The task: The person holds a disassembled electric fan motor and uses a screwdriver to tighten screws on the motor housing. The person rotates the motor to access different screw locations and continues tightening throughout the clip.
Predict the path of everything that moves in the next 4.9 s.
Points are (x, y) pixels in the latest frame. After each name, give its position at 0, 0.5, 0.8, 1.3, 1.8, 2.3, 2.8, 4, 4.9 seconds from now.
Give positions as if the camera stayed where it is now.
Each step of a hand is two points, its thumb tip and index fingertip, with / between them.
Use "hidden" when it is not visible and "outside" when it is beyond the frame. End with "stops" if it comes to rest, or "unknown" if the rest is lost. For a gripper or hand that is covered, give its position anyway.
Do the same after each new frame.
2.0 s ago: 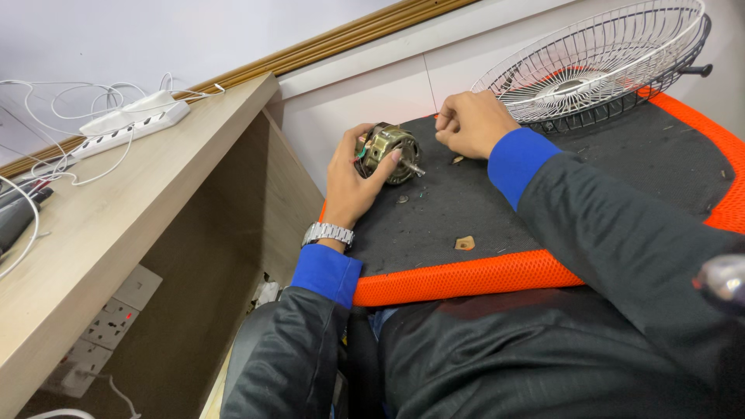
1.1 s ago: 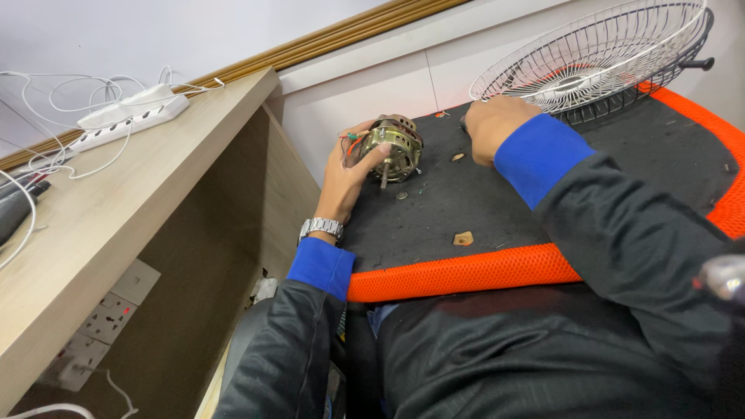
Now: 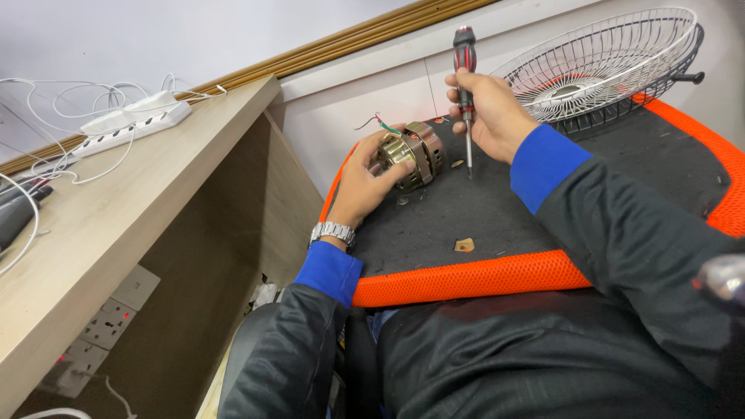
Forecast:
red and black screwdriver: (467, 99) (460, 128) (449, 131) (431, 132) (427, 136) (426, 139) (427, 137) (441, 120) (448, 124)
left hand: (409, 165)/(400, 131) (405, 162)/(378, 137) (403, 156)/(384, 147) (386, 153)/(379, 144) (372, 146)/(372, 147) (384, 150)/(377, 151) (387, 161)/(381, 155) (389, 160)/(380, 152) (431, 192)/(414, 195)
right hand: (458, 78)/(448, 87) (426, 123)/(433, 129) (418, 136)/(432, 144) (403, 143)/(413, 144) (405, 145)/(418, 134) (404, 152)/(419, 143) (405, 152)/(419, 141) (420, 131)/(426, 131) (422, 130)/(443, 130)

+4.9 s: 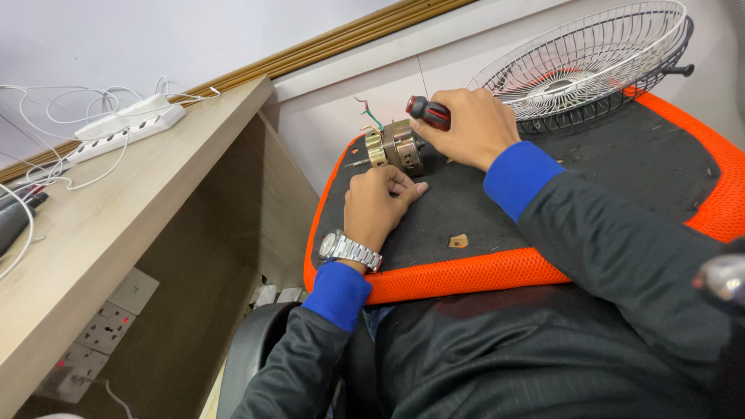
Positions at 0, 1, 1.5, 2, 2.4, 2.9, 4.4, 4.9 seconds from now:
metal fan motor with wires: (393, 148) (393, 144) (399, 140) stops
red and black screwdriver: (440, 118) (427, 137) (436, 131) (428, 134) (428, 130) (421, 136) stops
left hand: (424, 187)/(408, 190) (380, 157)/(372, 159) (379, 148)/(377, 153) (373, 138)/(370, 141) (378, 132)/(375, 138) stops
right hand: (414, 124)/(435, 124) (399, 158)/(414, 100) (424, 146)/(422, 110) (416, 147)/(419, 116) (414, 147)/(417, 120) (408, 153)/(409, 122) (414, 154)/(409, 122) (413, 156)/(409, 124)

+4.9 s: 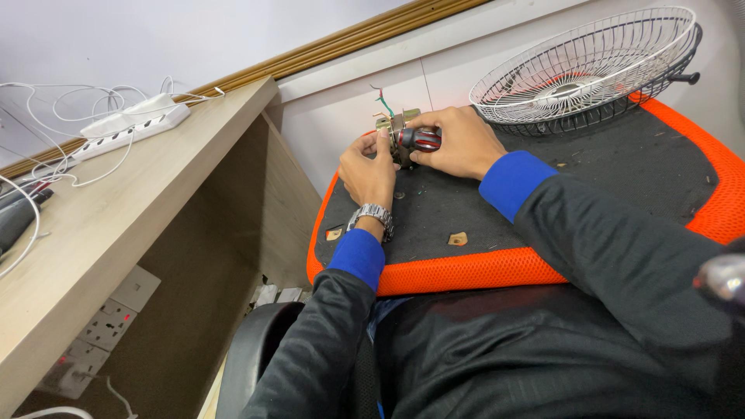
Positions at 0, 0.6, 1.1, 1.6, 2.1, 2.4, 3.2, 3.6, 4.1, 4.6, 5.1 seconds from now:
red and black screwdriver: (428, 140) (434, 143) (436, 141) (437, 131) (480, 91) (464, 100) (471, 78) stops
left hand: (383, 130)/(380, 137) (404, 145)/(378, 134) (407, 141)/(381, 135) (402, 136)/(383, 134) stops
right hand: (415, 159)/(412, 128) (417, 168)/(407, 128) (422, 162)/(403, 127) (419, 149)/(413, 122) (492, 43)/(482, 51) (456, 67)/(477, 40) (485, 59)/(524, 19) (488, 57)/(530, 24) (490, 58)/(528, 22) (490, 56)/(531, 26) (491, 76)/(530, 24)

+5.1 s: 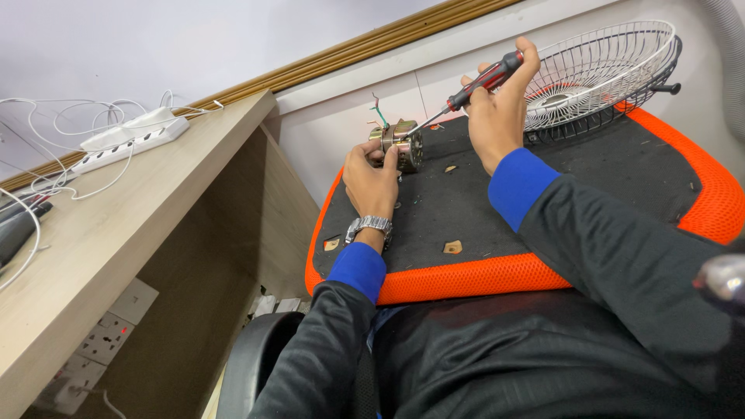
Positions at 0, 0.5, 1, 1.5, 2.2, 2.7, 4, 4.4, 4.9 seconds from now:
red and black screwdriver: (463, 97) (464, 104) (462, 118) (455, 135) (453, 129) (451, 137) (445, 153) (451, 141) (449, 147)
left hand: (393, 147)/(378, 148) (393, 149)/(377, 148) (387, 150)/(373, 149) (383, 151)/(368, 145) (383, 151)/(370, 146) (383, 152)/(371, 147) (407, 159)/(364, 150) stops
right hand: (482, 90)/(517, 41) (483, 91)/(510, 52) (478, 120)/(495, 94) (471, 141)/(497, 116) (469, 138)/(481, 118) (469, 142)/(483, 130) (466, 173)/(482, 139) (469, 148)/(483, 139) (469, 138)/(481, 147)

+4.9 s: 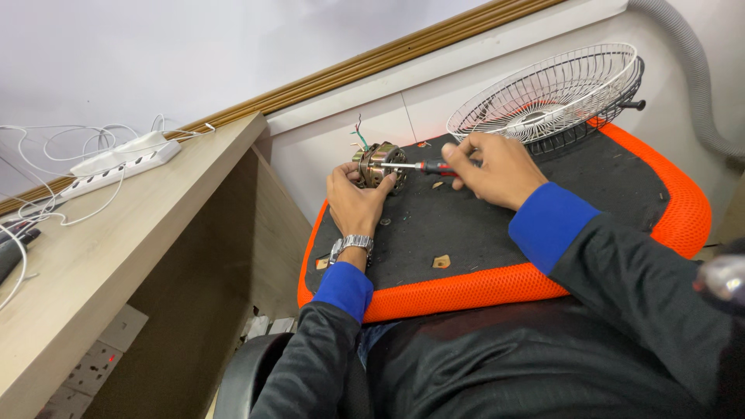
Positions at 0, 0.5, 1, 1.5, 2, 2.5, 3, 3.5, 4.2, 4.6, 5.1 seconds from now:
red and black screwdriver: (433, 168) (431, 159) (435, 150) (434, 166) (433, 160) (432, 155) (432, 158) (429, 157) (425, 168) (426, 167) (429, 160)
right hand: (451, 159)/(463, 167) (448, 153)/(460, 157) (457, 156)/(465, 145) (459, 150)/(472, 152) (450, 169)/(464, 141) (450, 152)/(466, 143) (451, 147)/(463, 149) (439, 159)/(457, 128) (440, 186)/(456, 148) (442, 167)/(456, 156) (447, 169)/(459, 139)

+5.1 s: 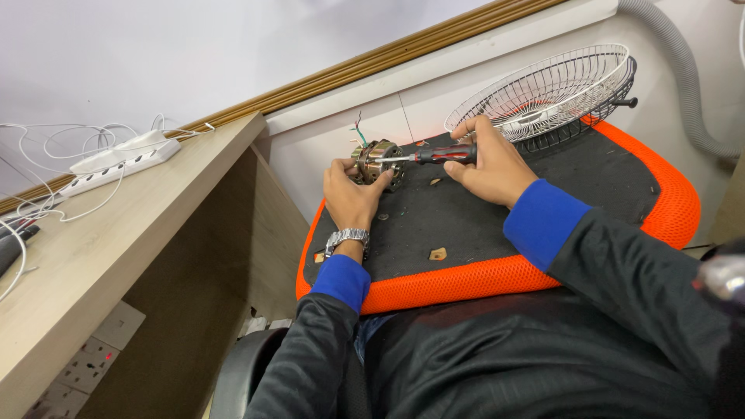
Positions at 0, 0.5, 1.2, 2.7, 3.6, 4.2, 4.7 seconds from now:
red and black screwdriver: (427, 156) (427, 152) (430, 152) (436, 119) (444, 119) (443, 118) (438, 118)
left hand: (389, 173)/(353, 167) (390, 172)/(355, 166) (391, 172)/(353, 165) (391, 176)/(350, 150) (386, 185)/(366, 163) (378, 196)/(366, 160) (375, 188)/(363, 162)
right hand: (445, 165)/(457, 135) (446, 161)/(459, 139) (441, 143)/(468, 117) (444, 112)/(478, 69) (458, 116)/(498, 72) (454, 110)/(491, 69) (453, 108)/(482, 66)

